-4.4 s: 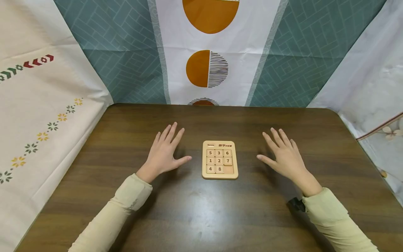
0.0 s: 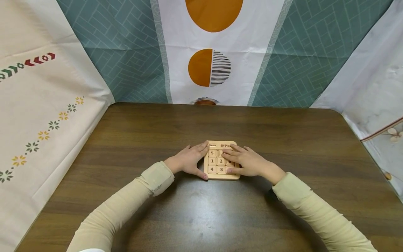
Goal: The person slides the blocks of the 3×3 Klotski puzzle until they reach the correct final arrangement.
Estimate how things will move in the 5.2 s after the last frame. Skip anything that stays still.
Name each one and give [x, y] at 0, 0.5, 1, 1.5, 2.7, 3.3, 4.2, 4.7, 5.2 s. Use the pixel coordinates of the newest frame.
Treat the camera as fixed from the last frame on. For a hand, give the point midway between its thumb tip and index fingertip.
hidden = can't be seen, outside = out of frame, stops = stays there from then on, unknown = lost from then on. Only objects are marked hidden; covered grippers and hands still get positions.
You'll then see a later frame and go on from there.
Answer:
wooden number 1 tile: [212, 161] [212, 161] [212, 161] [212, 161] hidden [221, 161] stops
right hand: [222, 163] [229, 163] [223, 171] [221, 166] unknown

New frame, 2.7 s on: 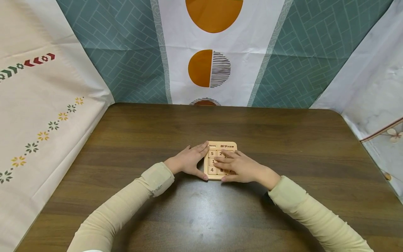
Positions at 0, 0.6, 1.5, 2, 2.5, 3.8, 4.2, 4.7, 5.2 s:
wooden number 2 tile: [221, 153] [221, 153] hidden hidden hidden [221, 154] [218, 154] [213, 154] [212, 154]

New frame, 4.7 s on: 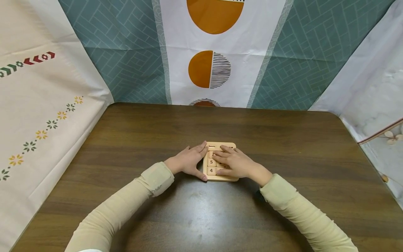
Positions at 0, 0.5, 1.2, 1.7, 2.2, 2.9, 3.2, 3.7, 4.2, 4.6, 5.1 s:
wooden number 5 tile: [212, 162] [212, 162] [212, 162] [212, 162] [212, 162] [212, 162] [212, 162] [219, 163] [221, 162] hidden hidden

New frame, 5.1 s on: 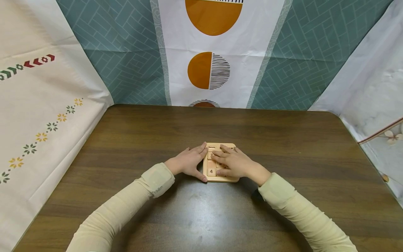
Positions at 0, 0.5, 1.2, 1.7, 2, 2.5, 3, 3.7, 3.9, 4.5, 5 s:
right hand: [212, 165] [212, 168] [212, 174] [216, 172] [221, 167] [222, 166] [220, 165] [213, 166] [213, 166] [219, 165] [223, 165]

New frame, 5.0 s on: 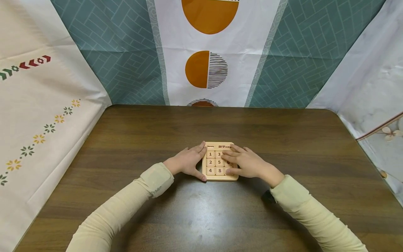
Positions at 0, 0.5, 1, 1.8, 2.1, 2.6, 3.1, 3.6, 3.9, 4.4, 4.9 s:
wooden number 3 tile: [219, 154] [219, 154] [227, 154] stops
right hand: [222, 164] [218, 163] [225, 164] [221, 171] [220, 172] [220, 166] [219, 163] [213, 172] [216, 172] unknown

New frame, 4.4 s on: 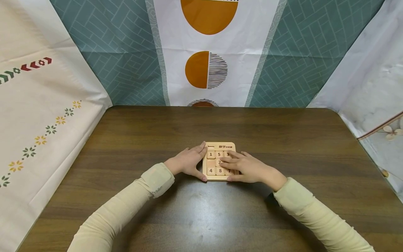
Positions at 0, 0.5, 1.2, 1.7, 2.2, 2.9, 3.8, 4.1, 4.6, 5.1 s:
wooden number 3 tile: [228, 154] [228, 154] [228, 154] [228, 154] hidden hidden [228, 154] [225, 154] [219, 154] [219, 154]
wooden number 1 tile: [211, 154] [211, 154] [211, 158] [211, 162] stops
wooden number 5 tile: [219, 154] hidden hidden hidden [219, 155] [212, 155] stops

